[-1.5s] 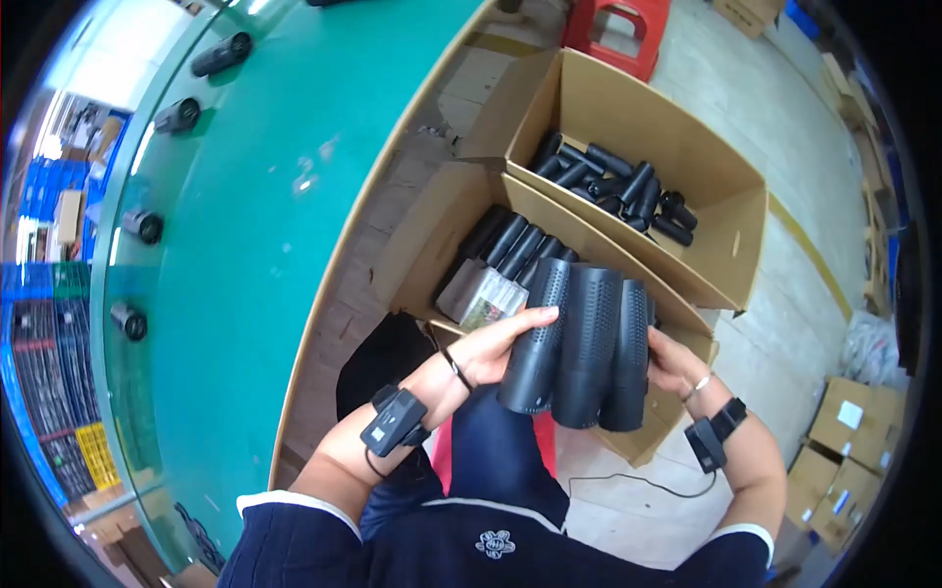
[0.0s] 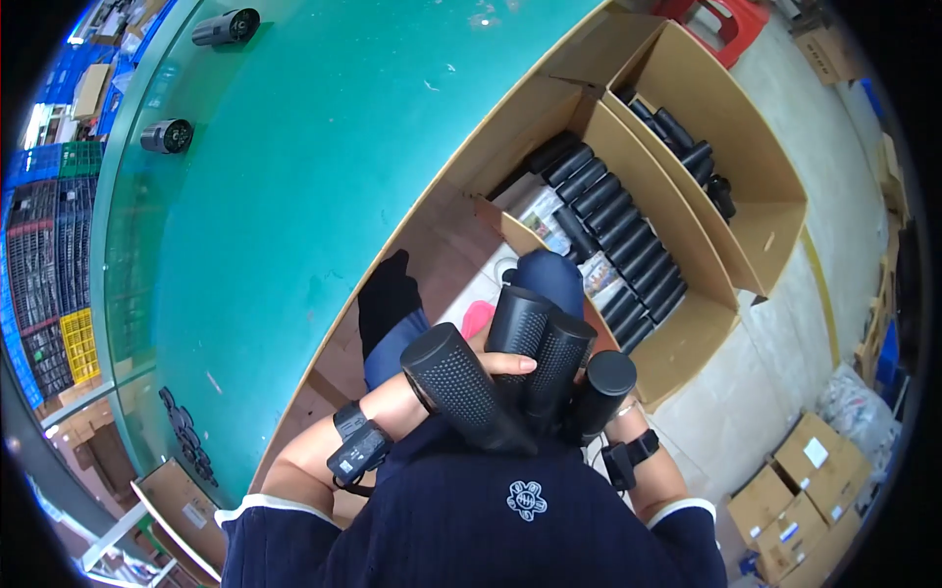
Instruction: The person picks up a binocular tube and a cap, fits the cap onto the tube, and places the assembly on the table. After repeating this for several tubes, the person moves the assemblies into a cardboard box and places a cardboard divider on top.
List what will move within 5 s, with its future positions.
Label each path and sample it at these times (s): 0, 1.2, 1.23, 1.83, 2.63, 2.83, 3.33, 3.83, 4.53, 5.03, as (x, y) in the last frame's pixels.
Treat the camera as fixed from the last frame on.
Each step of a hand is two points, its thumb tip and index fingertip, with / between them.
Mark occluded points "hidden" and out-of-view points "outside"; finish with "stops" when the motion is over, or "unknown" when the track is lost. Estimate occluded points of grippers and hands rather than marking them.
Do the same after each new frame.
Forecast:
black binocular tube: (464, 390) (74, 440) (78, 441) (145, 395) (89, 322) (92, 325) (82, 336) (96, 392) (179, 517) (191, 542)
bunch of black binocular tubes: (559, 365) (151, 330) (151, 331) (218, 311) hidden hidden hidden hidden hidden hidden
left hand: (538, 368)/(549, 323) (93, 381)/(125, 314) (97, 379)/(128, 317) (183, 353)/(206, 338) (162, 295)/(133, 288) (161, 300)/(135, 286) (146, 311)/(123, 291) (138, 351)/(108, 332) (194, 474)/(155, 448) (237, 482)/(187, 466)
right hand: (573, 368)/(558, 327) (187, 310)/(207, 305) (181, 309)/(202, 306) (220, 255)/(255, 220) (197, 228)/(205, 192) (207, 229)/(212, 184) (222, 246)/(202, 162) (243, 257)/(231, 163) (243, 469)/(207, 424) (187, 470)/(177, 458)

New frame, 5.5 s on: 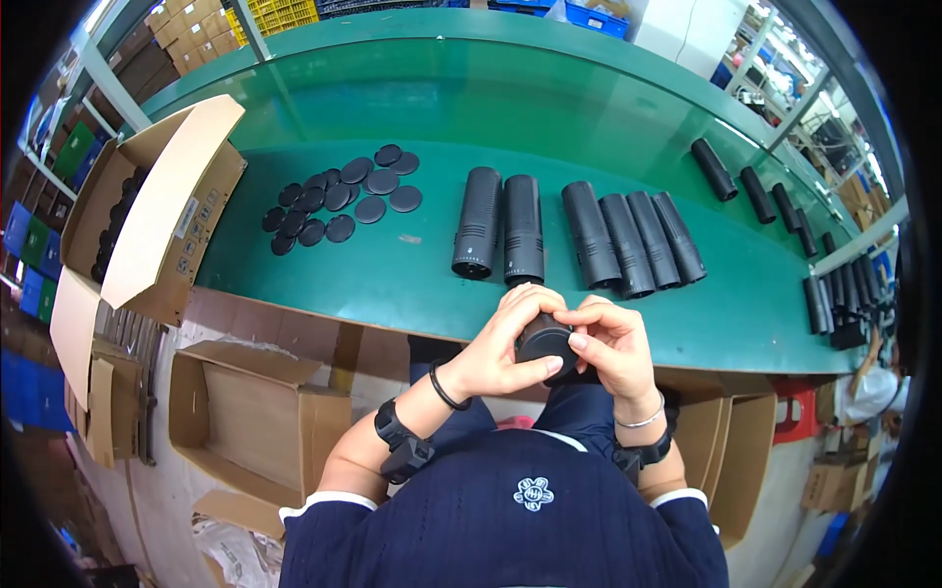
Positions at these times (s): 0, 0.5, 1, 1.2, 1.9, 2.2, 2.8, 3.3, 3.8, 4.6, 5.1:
black binocular tube: (545, 347) (605, 261) (673, 159) (662, 146) stops
black binocular tube: (477, 222) (477, 222) (484, 221) (504, 240) (509, 270) (493, 246) (471, 276) (501, 218) (604, 126) (643, 152) (643, 152)
black binocular tube: (523, 229) (523, 229) (523, 229) (523, 229) (523, 229) (523, 229) (523, 229) (523, 229) (512, 240) (497, 257) (514, 255)
round black cap: hidden hidden hidden hidden hidden hidden hidden hidden (530, 196) (493, 243) (512, 240)
left hand: (558, 365)/(563, 314) (494, 194)/(558, 191) (506, 230)/(496, 168) (513, 271)/(524, 210) (536, 301)/(519, 229) (466, 240)/(479, 191) (502, 305)/(473, 235) (409, 173)/(466, 161) (530, 243)/(510, 168) (511, 263)/(497, 213) (525, 255)/(514, 213)
right hand: (570, 338)/(558, 314) (601, 327)/(627, 241) (676, 157)/(687, 149) (672, 165)/(679, 144) (540, 268)/(534, 258) (512, 299)/(508, 211) (502, 251)/(479, 230) (517, 285)/(528, 193) (598, 135)/(620, 119) (518, 229)/(508, 221) (534, 232)/(522, 218)

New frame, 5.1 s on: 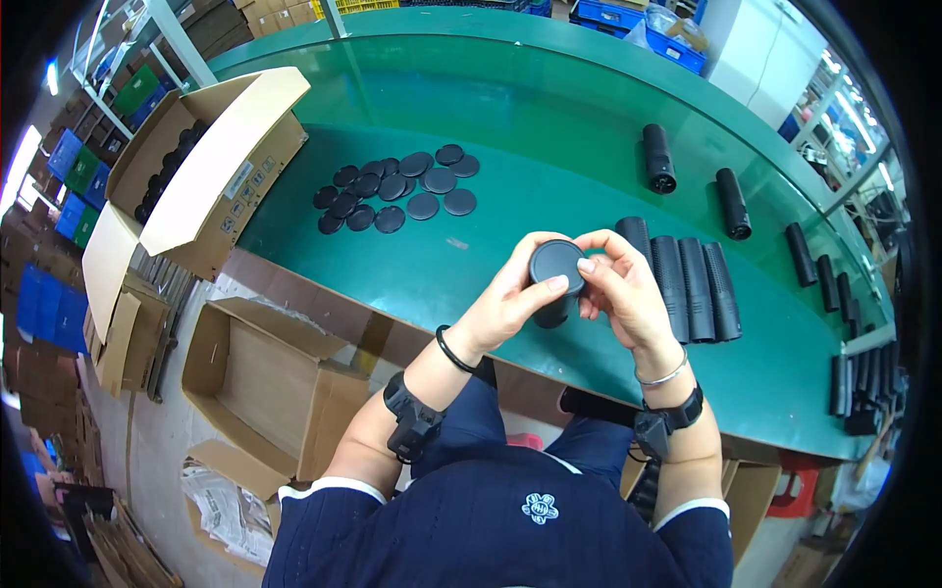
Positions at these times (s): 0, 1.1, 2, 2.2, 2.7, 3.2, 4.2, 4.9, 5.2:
black binocular tube: (555, 281) (601, 301) (610, 306) (600, 305) (586, 292) (586, 305) (583, 278) (585, 285) (584, 295)
round black cap: (556, 266) (609, 278) (627, 282) (612, 283) (591, 263) (590, 278) (598, 256) (601, 261) (595, 271)
left hand: (566, 284)/(563, 238) (599, 312)/(606, 246) (614, 317)/(615, 244) (603, 318)/(603, 256) (589, 299)/(583, 246) (579, 312)/(579, 245) (589, 294)/(584, 232) (595, 300)/(578, 237) (591, 312)/(583, 241)
right hand: (579, 262)/(571, 245) (590, 314)/(614, 249) (612, 316)/(632, 247) (599, 322)/(619, 253) (575, 295)/(596, 238) (569, 317)/(595, 247) (578, 290)/(599, 229) (594, 301)/(608, 238) (582, 309)/(602, 242)

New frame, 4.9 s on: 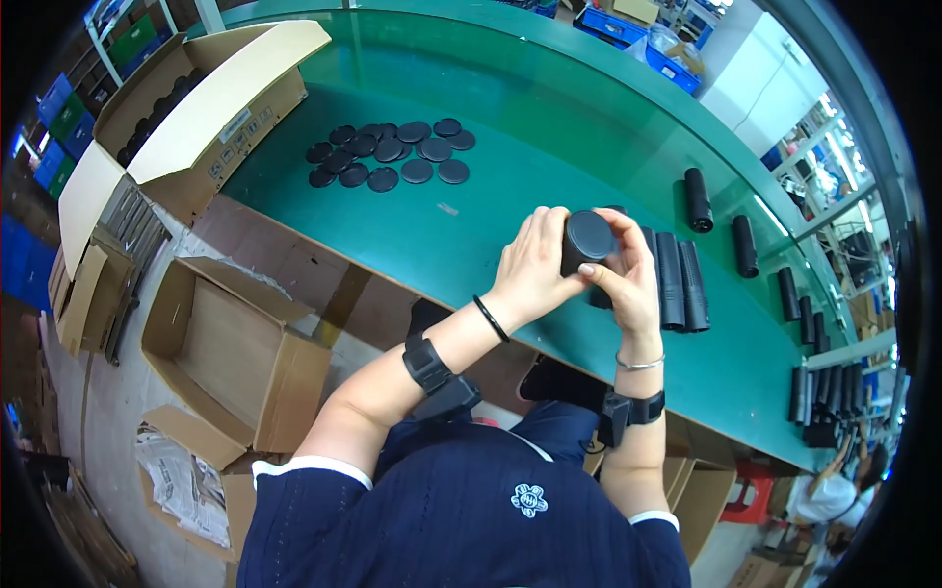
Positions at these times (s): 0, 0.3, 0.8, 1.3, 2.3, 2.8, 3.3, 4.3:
black binocular tube: (583, 244) (578, 252) (570, 256) (517, 237) (472, 221) (544, 251) (567, 268) (560, 272)
round black cap: (590, 234) (584, 242) (581, 247) (581, 180) (572, 199) (627, 239) (601, 266) (606, 273)
left hand: (580, 272)/(570, 210) (576, 281)/(575, 214) (572, 280)/(568, 227) (538, 265)/(518, 196) (493, 238)/(478, 175) (559, 279)/(557, 210) (582, 304)/(590, 232) (605, 298)/(594, 249)
right hand: (582, 269)/(599, 214) (569, 276)/(593, 216) (568, 286)/(591, 219) (593, 177)/(585, 173) (599, 197)/(565, 164) (663, 246)/(636, 204) (602, 301)/(605, 239) (605, 305)/(609, 255)

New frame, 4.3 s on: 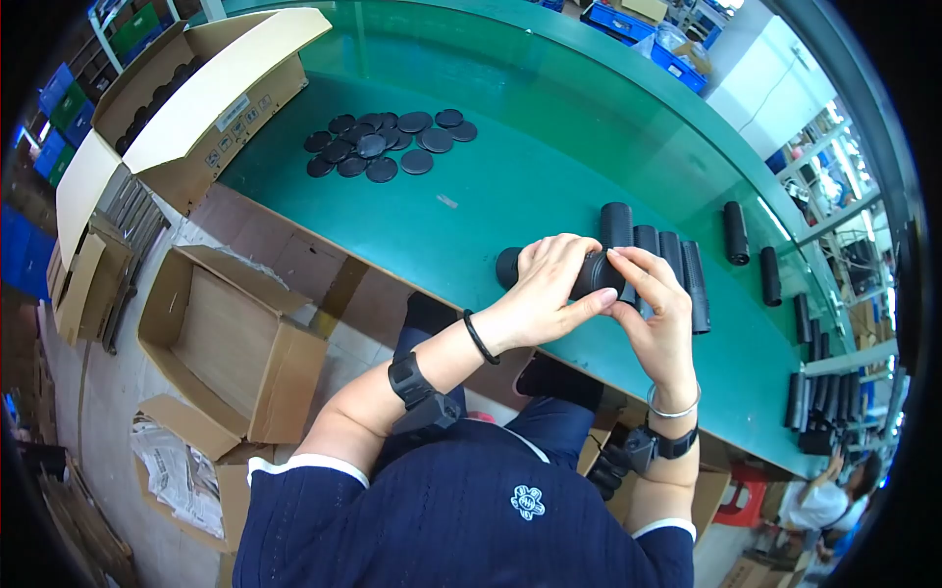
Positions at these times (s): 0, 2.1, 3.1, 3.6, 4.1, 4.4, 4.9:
black binocular tube: (562, 270) (714, 207) (742, 232) stops
black binocular tube: (617, 229) (627, 249) (631, 284) (656, 290) (775, 258) (734, 202) (709, 160)
black binocular tube: (646, 241) (646, 241) (646, 241) (646, 241) (646, 241) (644, 283) (650, 235)
left hand: (607, 299)/(597, 248) (631, 239)/(610, 192) (618, 328)/(629, 268) (600, 307)/(606, 259) (647, 224)/(639, 214) (655, 256)/(639, 220) (648, 264)/(643, 196)
right hand: (607, 306)/(613, 255) (706, 223)/(721, 207) (639, 291)/(632, 274) (614, 286)/(612, 269) (696, 275)/(728, 237) (699, 204)/(716, 190) (681, 205)/(670, 203)

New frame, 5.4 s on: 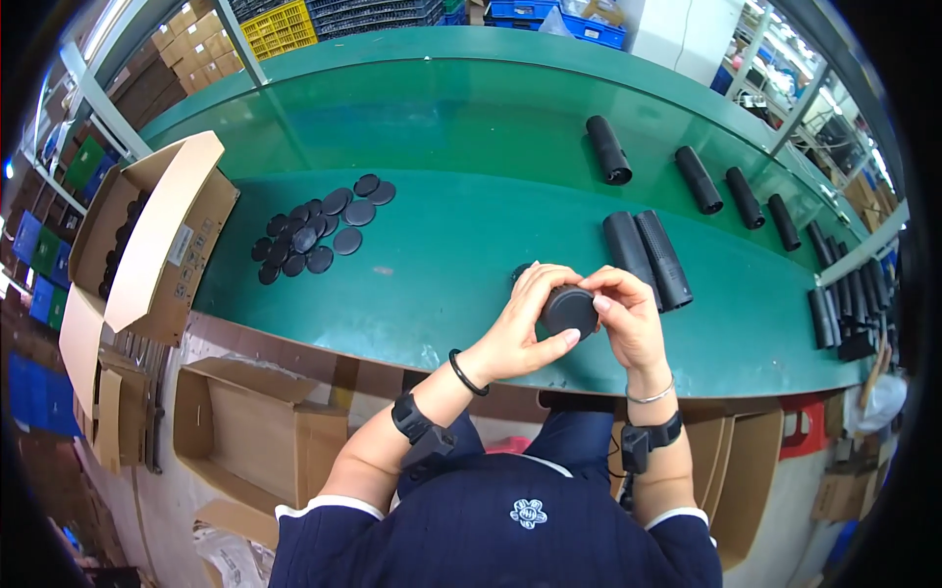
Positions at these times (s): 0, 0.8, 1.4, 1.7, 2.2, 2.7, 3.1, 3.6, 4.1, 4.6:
black binocular tube: (559, 306) (504, 284) (507, 125) (537, 136) stops
black binocular tube: (629, 250) (629, 250) (629, 250) (630, 253) (539, 292) (538, 298) (542, 321) (524, 319) (701, 175) (688, 173)
black binocular tube: (664, 260) (664, 260) (664, 260) (664, 260) (664, 260) (664, 260) (664, 260) (664, 260) (664, 260) (626, 279)
left hand: (576, 338)/(578, 276) (442, 235)/(482, 220) (464, 234)/(477, 226) (481, 238)/(490, 227) (539, 321)/(534, 252) (532, 315)/(534, 253) (551, 341)/(549, 285) (469, 305)/(522, 266) (491, 279)/(506, 264) (585, 266)/(583, 252)
right hand: (594, 297)/(585, 284) (541, 329)/(547, 259) (512, 161)/(522, 130) (624, 293)/(647, 236) (548, 317)/(560, 275) (573, 284)/(557, 253) (571, 318)/(558, 284) (557, 365)/(558, 299) (706, 184)/(726, 181) (625, 307)/(645, 238)

